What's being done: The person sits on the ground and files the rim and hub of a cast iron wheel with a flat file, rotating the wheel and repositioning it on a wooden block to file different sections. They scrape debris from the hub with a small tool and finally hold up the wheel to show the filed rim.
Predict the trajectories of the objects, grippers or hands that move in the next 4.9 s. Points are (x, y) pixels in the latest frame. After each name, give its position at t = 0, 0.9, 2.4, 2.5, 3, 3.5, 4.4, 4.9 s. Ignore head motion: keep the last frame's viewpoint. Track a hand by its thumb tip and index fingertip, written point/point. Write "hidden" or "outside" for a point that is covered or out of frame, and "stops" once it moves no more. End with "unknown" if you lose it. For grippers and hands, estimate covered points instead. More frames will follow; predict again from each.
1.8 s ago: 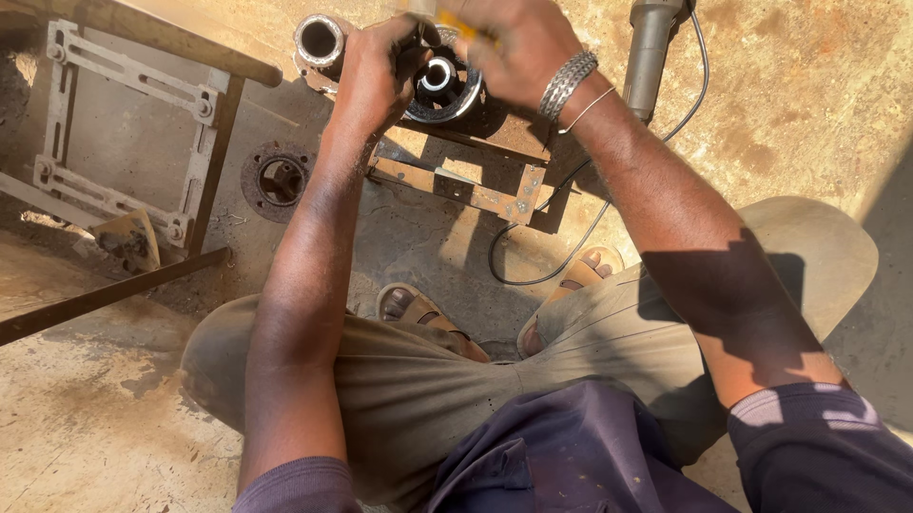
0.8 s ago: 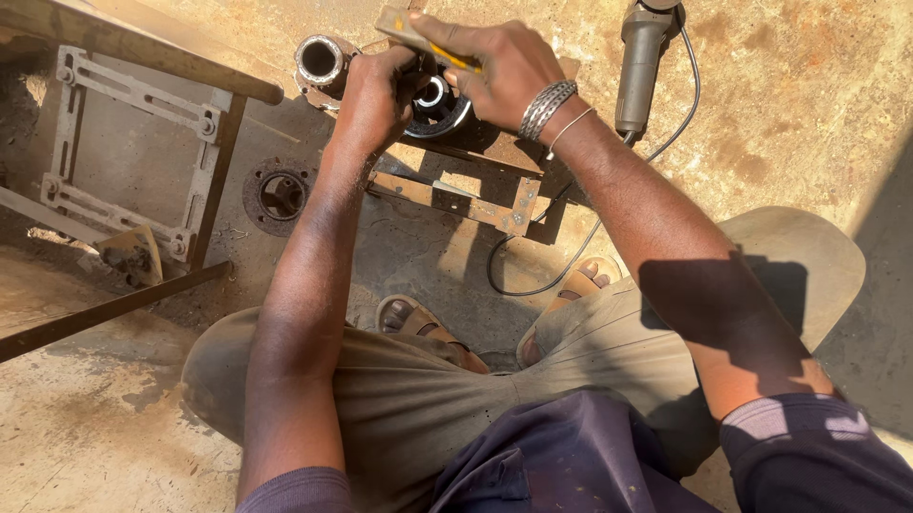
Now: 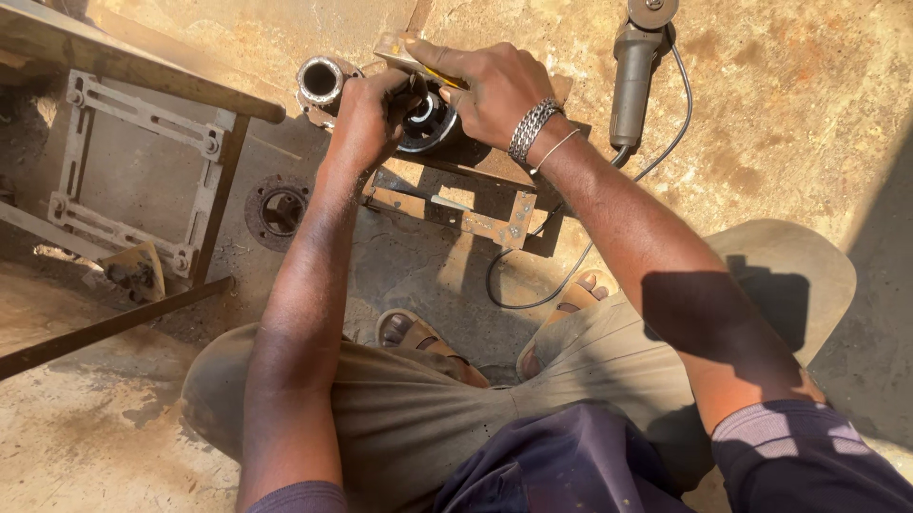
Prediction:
flat metal chisel with yellow paint: (422, 67) (450, 9) (466, 45) (496, 14) (471, 42) (462, 39) (437, 78) (459, 54)
thin metal pick rod: (419, 82) (413, 77) hidden (423, 72) (415, 62) (418, 71) stops
right hand: (440, 73)/(430, 28) (445, 37)/outside (466, 81)/(460, 12) (480, 60)/outside (467, 76)/(475, 6) (464, 73)/(452, 6) (450, 99)/(434, 38) (465, 83)/(449, 20)

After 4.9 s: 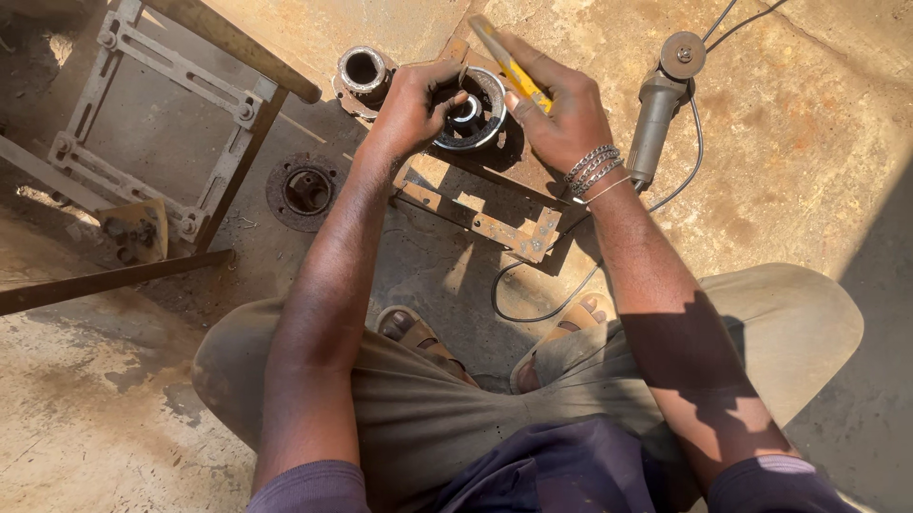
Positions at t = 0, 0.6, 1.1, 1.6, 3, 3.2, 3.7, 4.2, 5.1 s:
flat metal chisel with yellow paint: (511, 67) (573, 32) (567, 41) (476, 78) (531, 65) (507, 68) (476, 87) (504, 73) (491, 80)
left hand: (463, 94)/(469, 71) (460, 99)/(471, 72) (455, 101)/(467, 79) (449, 93)/(462, 67) (444, 113)/(469, 86) (445, 107)/(467, 81) (453, 102)/(475, 84) (439, 102)/(465, 73) (448, 84)/(465, 61)
right hand: (510, 95)/(508, 34) (540, 45)/outside (524, 50)/outside (490, 97)/(492, 43) (498, 92)/(521, 34) (495, 108)/(522, 48) (484, 111)/(493, 43) (496, 110)/(511, 52) (489, 105)/(507, 39)

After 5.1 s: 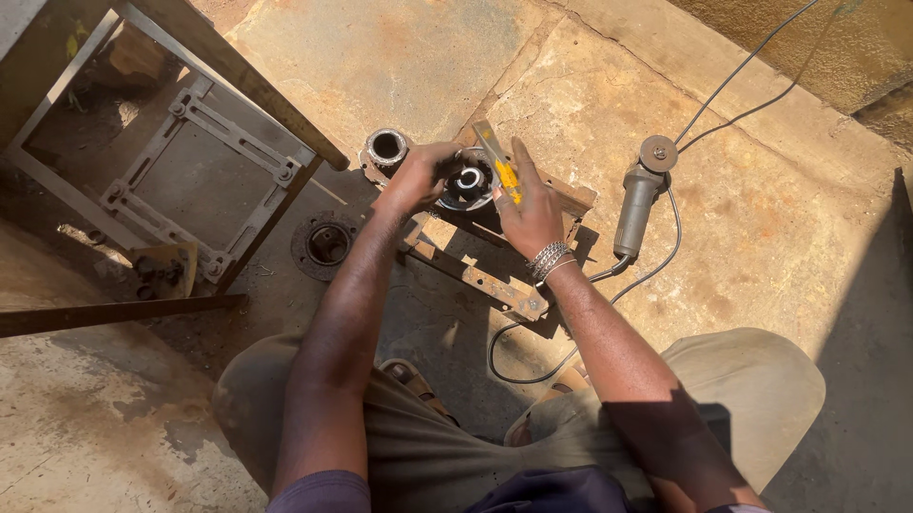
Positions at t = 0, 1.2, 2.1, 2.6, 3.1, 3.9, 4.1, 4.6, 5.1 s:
flat metal chisel with yellow paint: (498, 162) (545, 189) (548, 184) (568, 168) (530, 148) (531, 151) (525, 166) (530, 188) (515, 153)
thin metal pick rod: hidden (429, 157) (413, 140) (484, 147) (484, 157) (465, 144) (464, 148) (460, 149) (440, 127)
cast iron wheel with hub: (468, 180) (468, 180) (468, 180) (468, 180) (468, 180) (468, 180) (468, 180) (468, 180) (504, 193)
left hand: (460, 163)/(476, 146) (446, 155)/(444, 147) (433, 142)/(433, 133) (473, 158)/(500, 140) (475, 163)/(495, 147) (476, 152)/(491, 140) (475, 156)/(490, 145) (467, 156)/(483, 141) (445, 113)/(454, 103)
right hand: (495, 182)/(513, 132) (532, 197)/(532, 190) (529, 198)/(532, 187) (550, 176)/(551, 173) (520, 174)/(541, 130) (519, 179)/(544, 137) (510, 187)/(531, 148) (509, 190)/(527, 192) (512, 180)/(525, 157)

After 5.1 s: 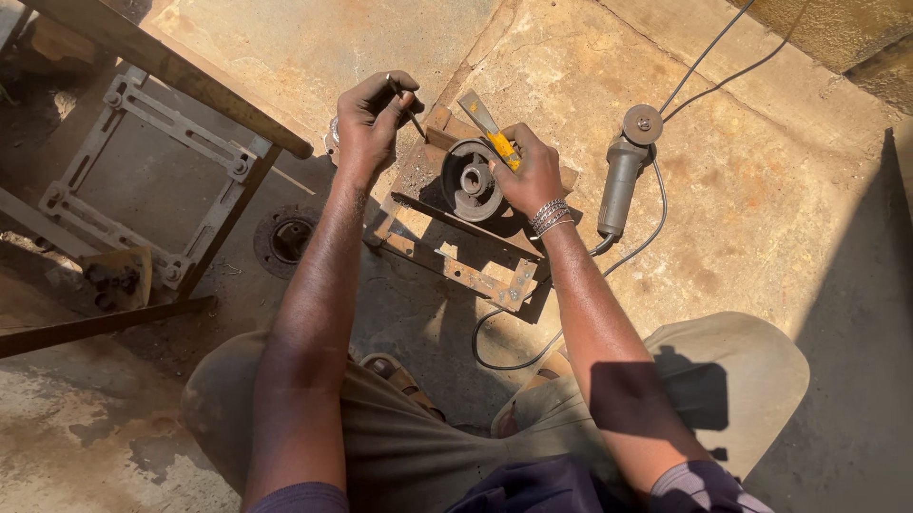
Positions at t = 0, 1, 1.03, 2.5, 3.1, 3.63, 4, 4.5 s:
flat metal chisel with yellow paint: (491, 131) (448, 148) (449, 153) (534, 161) (467, 163) (494, 146) (492, 145) (466, 152)
thin metal pick rod: (407, 107) (309, 69) (305, 71) (443, 171) (464, 181) (474, 172) stops
cast iron wheel with hub: (475, 181) (457, 186) (457, 186) (467, 186) stops
left hand: (411, 91)/(420, 80) (292, 34)/(298, 23) (293, 42)/(298, 30) (453, 179)/(455, 170) (466, 186)/(470, 175) (475, 179)/(478, 167) (474, 181)/(479, 168) (475, 186)/(479, 174)
right hand: (489, 160)/(501, 135) (468, 163)/(466, 136) (473, 163)/(467, 138) (526, 189)/(552, 197) (493, 195)/(472, 160) (496, 186)/(489, 142) (491, 186)/(484, 141) (478, 193)/(466, 149)

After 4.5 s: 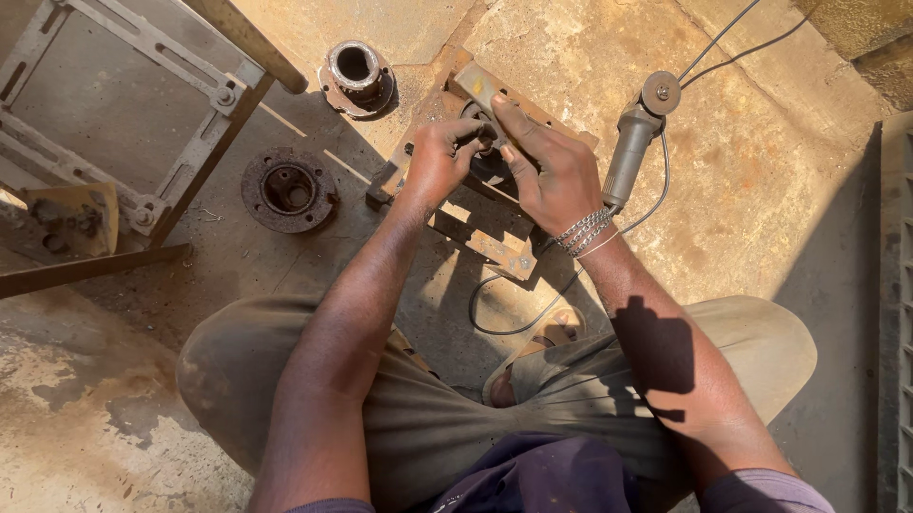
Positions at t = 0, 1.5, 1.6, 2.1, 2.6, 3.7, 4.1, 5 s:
flat metal chisel with yellow paint: (491, 105) (484, 103) (502, 105) (505, 101) (473, 116) (475, 118) (501, 103) (533, 101)
right hand: (497, 152)/(493, 102) (486, 151)/(483, 97) (491, 144)/(493, 88) (494, 138)/(499, 81) (482, 154)/(475, 99) (487, 149)/(486, 89) (492, 139)/(497, 80) (510, 133)/(531, 74)

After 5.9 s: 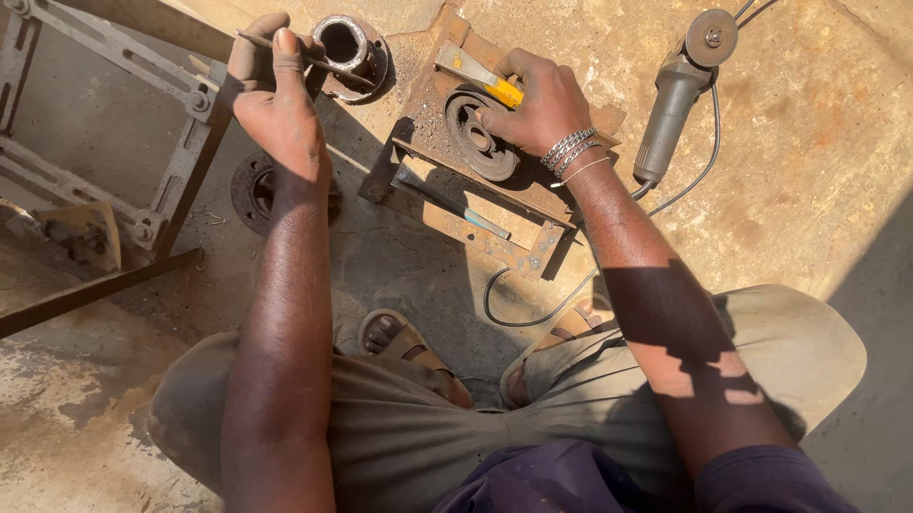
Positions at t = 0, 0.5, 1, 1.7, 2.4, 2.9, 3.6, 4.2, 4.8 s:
flat metal chisel with yellow paint: (482, 77) (495, 96) (514, 108) (516, 85) (505, 74) (545, 55) (478, 104) (478, 111) (476, 115)
thin metal pick rod: (308, 60) (317, 47) (320, 51) (360, 76) (380, 74) (427, 94) (436, 95) hidden hidden
cast iron wheel with hub: (481, 135) (471, 119) (473, 120) (473, 118) (493, 131) stops
left hand: (281, 32)/(278, 17) (294, 26)/(292, 6) (297, 26)/(303, 10) (344, 46)/(351, 34) (369, 45)/(379, 35) (433, 76)/(435, 63) (488, 120)/(493, 109) stops
right hand: (480, 113)/(504, 76) (498, 122)/(514, 96) (504, 135)/(531, 120) (493, 125)/(534, 120) (493, 112)/(523, 91) (528, 83)/(548, 62) (508, 134)/(489, 81) (515, 142)/(497, 94) (511, 145)/(489, 102)

